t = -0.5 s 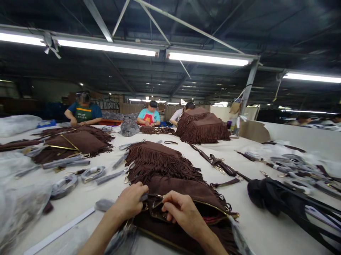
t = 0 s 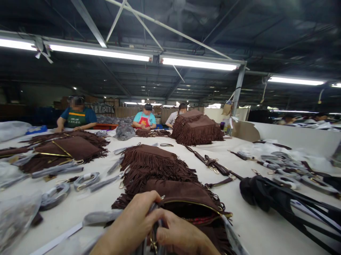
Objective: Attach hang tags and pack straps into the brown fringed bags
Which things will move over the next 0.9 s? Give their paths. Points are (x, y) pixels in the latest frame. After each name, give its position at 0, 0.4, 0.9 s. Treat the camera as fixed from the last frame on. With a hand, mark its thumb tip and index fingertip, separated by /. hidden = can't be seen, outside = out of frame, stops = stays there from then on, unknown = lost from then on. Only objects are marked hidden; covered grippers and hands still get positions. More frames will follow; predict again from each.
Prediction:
brown fringed bag with gold zipper: (182, 214) (178, 215) (169, 216)
coiled strap in plastic wrap: (155, 225) (161, 252) (184, 209)
left hand: (155, 207)/(160, 205) (148, 209)/(155, 205) (153, 194)/(156, 200)
right hand: (150, 242)/(143, 226) outside (192, 205)/(190, 201)

